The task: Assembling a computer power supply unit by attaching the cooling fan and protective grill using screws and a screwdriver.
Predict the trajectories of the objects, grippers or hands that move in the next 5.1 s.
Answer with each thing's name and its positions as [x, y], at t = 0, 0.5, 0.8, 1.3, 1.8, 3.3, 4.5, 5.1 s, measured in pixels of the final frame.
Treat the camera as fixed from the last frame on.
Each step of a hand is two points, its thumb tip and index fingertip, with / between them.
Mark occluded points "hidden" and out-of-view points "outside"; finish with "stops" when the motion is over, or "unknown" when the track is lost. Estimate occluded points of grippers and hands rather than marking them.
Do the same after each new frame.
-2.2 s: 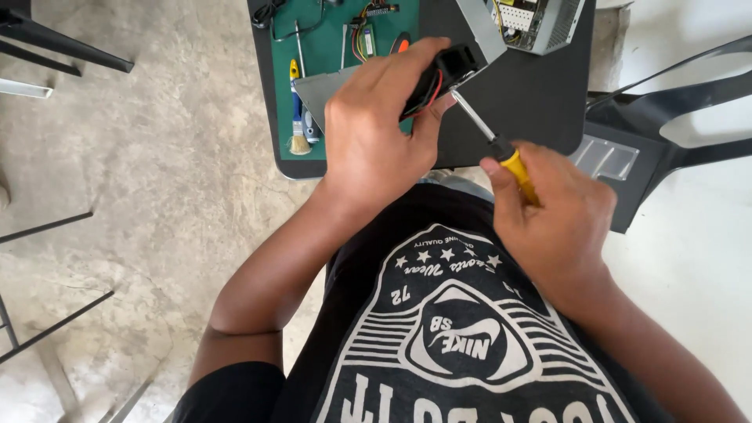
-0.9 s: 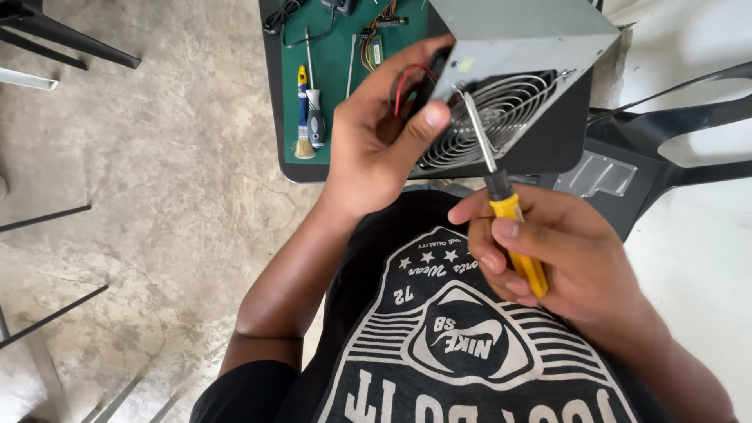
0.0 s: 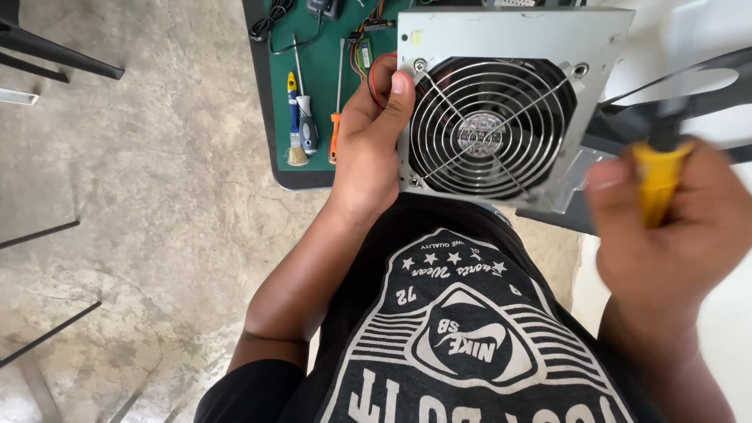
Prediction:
gray power supply cover with fan and grill: [493, 118] [509, 124] [513, 120] [518, 107] [484, 62] [428, 37] outside outside
yellow-handled screwdriver: [667, 127] [679, 92] [676, 75] [694, 50] [649, 1] [503, 122] [497, 88] [496, 96]
left hand: [401, 78]/[406, 93] [436, 89]/[445, 65] [440, 95]/[445, 54] [487, 104]/[464, 38] [441, 67]/[420, 28] [421, 70]/[424, 22] [430, 6]/outside outside
right hand: [604, 157]/[620, 191] [547, 162]/[610, 156] [556, 158]/[609, 104] [567, 130]/[630, 110] [599, 46]/[605, 39] [521, 140]/[527, 172] [510, 96]/[494, 130] [516, 85]/[525, 149]

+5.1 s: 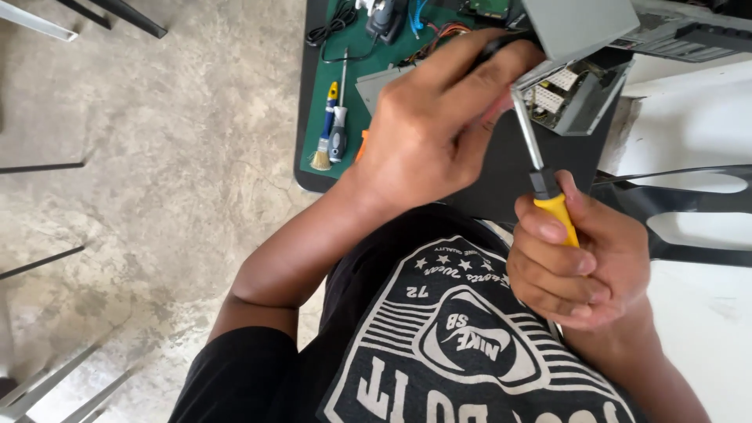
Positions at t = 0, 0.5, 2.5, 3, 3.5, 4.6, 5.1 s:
gray power supply cover with fan and grill: [517, 56] [415, 62] [319, 118] [323, 103] [332, 109] [328, 113] [332, 117]
yellow-handled screwdriver: [544, 184] [599, 147] hidden hidden hidden hidden hidden
left hand: [505, 88]/[533, 51] [360, 29]/[359, 25] [280, 86]/[289, 92] [288, 72]/[294, 76] [299, 76]/[305, 79] [293, 83]/[300, 86] [299, 84]/[308, 86]
right hand: [563, 179]/[560, 239] [585, 158]/[576, 199] unknown

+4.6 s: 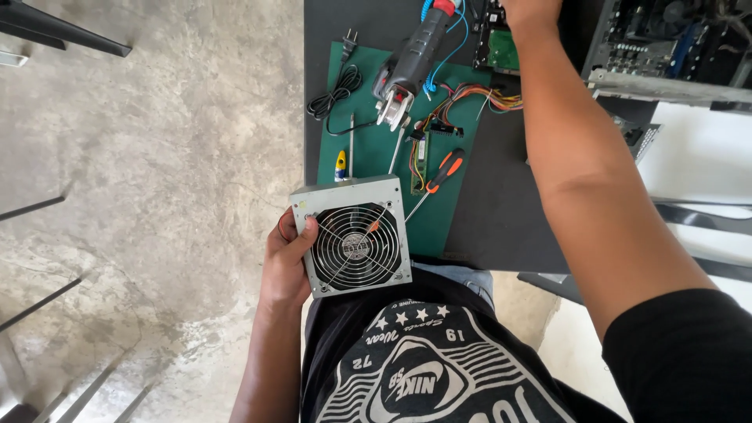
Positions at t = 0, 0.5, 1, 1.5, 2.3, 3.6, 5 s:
gray power supply cover with fan and grill: [353, 240] [357, 241] [356, 241] [357, 224] [449, 306] [550, 397] [485, 337]
small metal screw: hidden hidden hidden hidden [561, 308] [654, 375] hidden
left hand: [313, 215]/[318, 208] [320, 213]/[325, 204] [318, 215]/[324, 203] [311, 208]/[318, 199] [419, 282]/[418, 262] [525, 375]/[523, 344] [453, 319]/[447, 299]

